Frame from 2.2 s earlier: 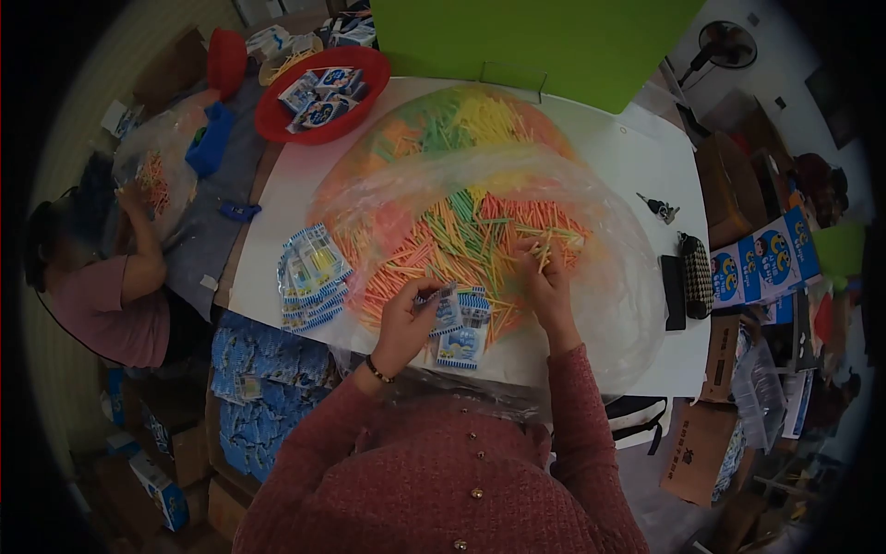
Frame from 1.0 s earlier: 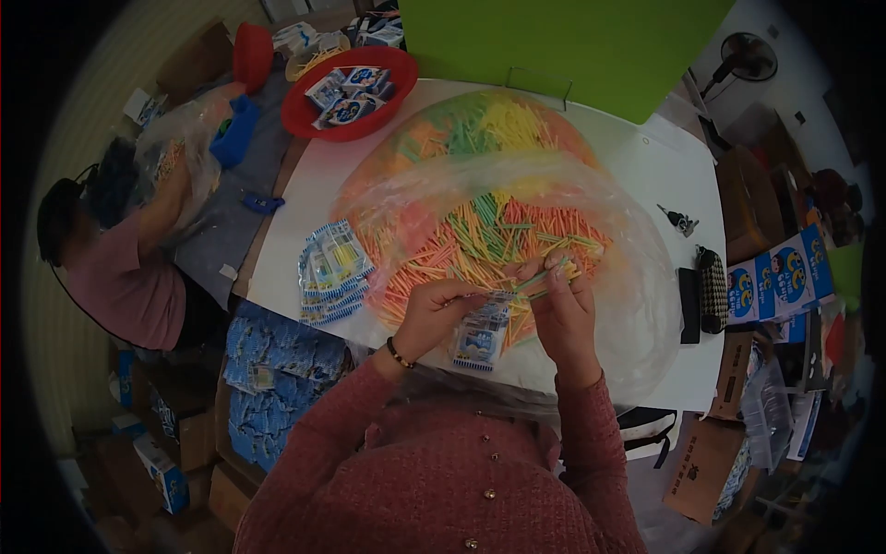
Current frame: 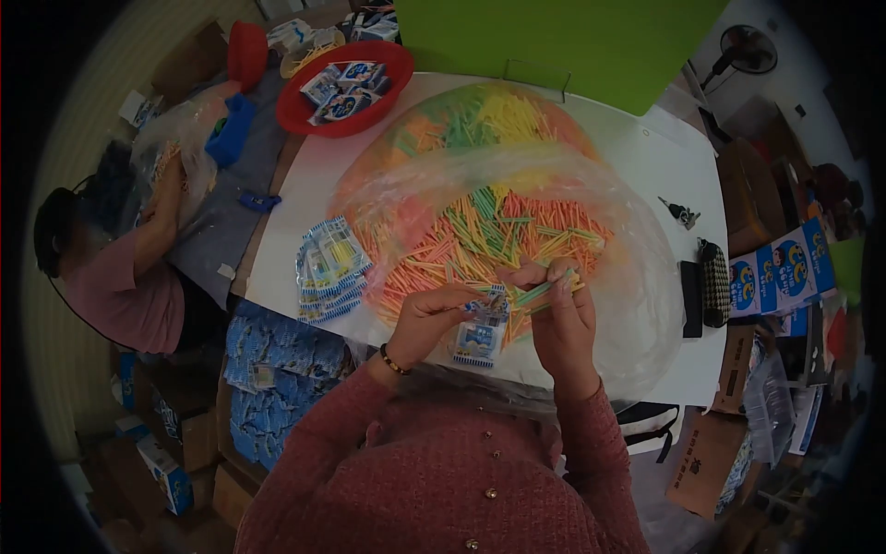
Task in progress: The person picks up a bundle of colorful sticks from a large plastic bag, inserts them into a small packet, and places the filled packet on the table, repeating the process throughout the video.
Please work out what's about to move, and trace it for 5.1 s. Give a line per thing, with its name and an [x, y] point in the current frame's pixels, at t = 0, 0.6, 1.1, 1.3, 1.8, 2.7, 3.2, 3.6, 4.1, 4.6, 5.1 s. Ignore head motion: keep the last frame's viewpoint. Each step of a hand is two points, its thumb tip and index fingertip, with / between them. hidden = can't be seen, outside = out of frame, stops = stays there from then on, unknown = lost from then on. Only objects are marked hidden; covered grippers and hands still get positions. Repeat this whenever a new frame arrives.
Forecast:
small blue-and-white packet: [485, 305] [477, 307] [491, 267] [463, 283] [339, 240] stops
small blue-and-white packet: [479, 341] [479, 341] [479, 341] [479, 341] [479, 341] [446, 293] [446, 284] [455, 275] [462, 277] [481, 292] [492, 279]
bundle of colorful sticks: [544, 288] [504, 294] hidden hidden hidden hidden hidden hidden hidden hidden hidden
bundle of colorful sticks: hidden hidden hidden hidden hidden [477, 202] [539, 234] [551, 241] [568, 252] [511, 264] [522, 258]
left hand: [468, 311]/[481, 299] [469, 317]/[478, 310] [477, 281]/[489, 254] [451, 289]/[453, 258] [451, 308]/[425, 290] [445, 294]/[446, 280] [435, 283]/[445, 269] [446, 274]/[460, 266] [456, 284]/[464, 279] [471, 303]/[478, 291] [481, 283]/[492, 272]
right hand: [562, 279]/[550, 275] [497, 298]/[491, 291] [511, 278]/[517, 258] [491, 288]/[495, 278] [542, 292]/[542, 286] [467, 221]/[477, 212] [519, 243]/[513, 236] [533, 246]/[529, 234] [573, 242]/[560, 239] [509, 263]/[498, 267] [516, 260]/[502, 257]

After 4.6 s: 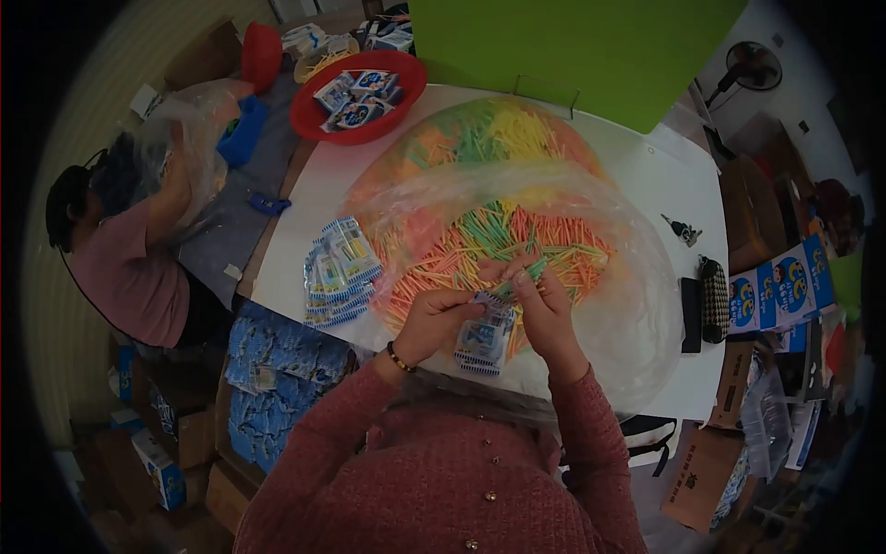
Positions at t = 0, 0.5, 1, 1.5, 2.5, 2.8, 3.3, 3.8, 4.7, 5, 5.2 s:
small blue-and-white packet: [487, 303] [499, 292] [510, 255] [477, 253] [488, 284] [479, 284] [482, 278] [465, 270] [457, 283] [349, 235] [354, 244]
bundle of colorful sticks: [519, 277] [529, 272] [512, 251] hidden hidden hidden hidden hidden hidden hidden hidden
left hand: [477, 313]/[484, 302] [488, 295]/[498, 284] [496, 262]/[509, 242] [478, 269]/[479, 238] [469, 292]/[478, 273] [476, 296]/[485, 274] [474, 294]/[485, 270] [471, 282]/[478, 265] [454, 288]/[459, 256] [361, 231]/[352, 204] [430, 295]/[405, 280]
right hand: [517, 276]/[507, 280] [523, 274]/[510, 270] [530, 263]/[537, 240] [528, 269]/[529, 254] [536, 296]/[529, 282] [518, 295]/[501, 280] [513, 279]/[509, 268] [509, 270]/[518, 225] [489, 289]/[490, 278] [564, 282]/[561, 272] [547, 319]/[545, 317]

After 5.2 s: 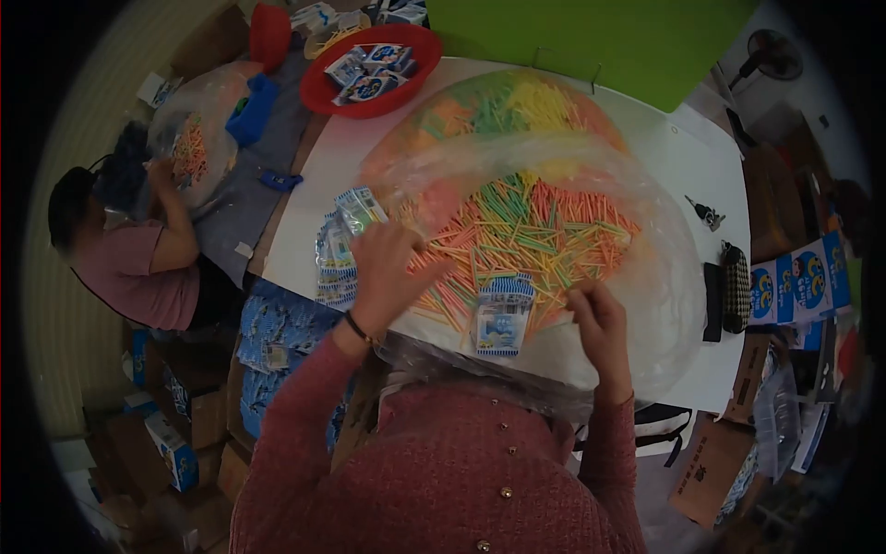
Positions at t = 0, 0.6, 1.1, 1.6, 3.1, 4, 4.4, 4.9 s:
small blue-and-white packet: [501, 321] [490, 277] [486, 296] [501, 290] [550, 234] [504, 237] [498, 236] [518, 249]
bundle of colorful sticks: hidden hidden hidden [569, 233] hidden [603, 238] [576, 232] [566, 233]
left hand: [445, 271]/[420, 254] [460, 285]/[462, 269] [464, 289]/[475, 281] [482, 284]/[493, 276] [540, 228]/[558, 224] [495, 224]/[510, 225] [498, 238]/[508, 234] [513, 258]/[518, 254]
right hand: [569, 298]/[567, 297] [531, 299]/[537, 281] [540, 259]/[553, 249] [559, 245]/[560, 231] [577, 222]/[560, 214] [601, 218]/[598, 217] [569, 234]/[564, 232] [568, 220]/[546, 219]

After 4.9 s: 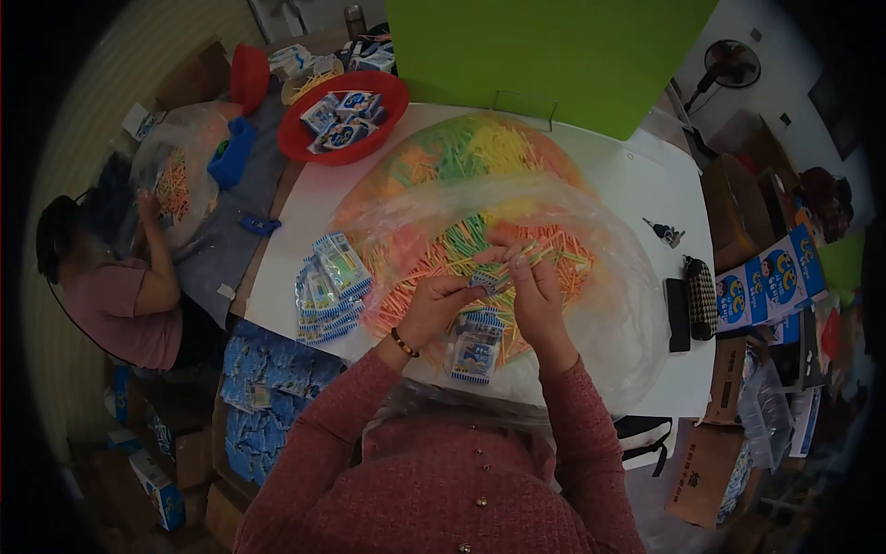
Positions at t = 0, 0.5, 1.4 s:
small blue-and-white packet: [482, 284] [484, 290] [488, 265]
left hand: [478, 293]/[482, 289] [483, 291]/[490, 288] [473, 257]/[488, 246]
right hand: [522, 254]/[502, 255] [510, 268]/[499, 272] [501, 274]/[502, 241]

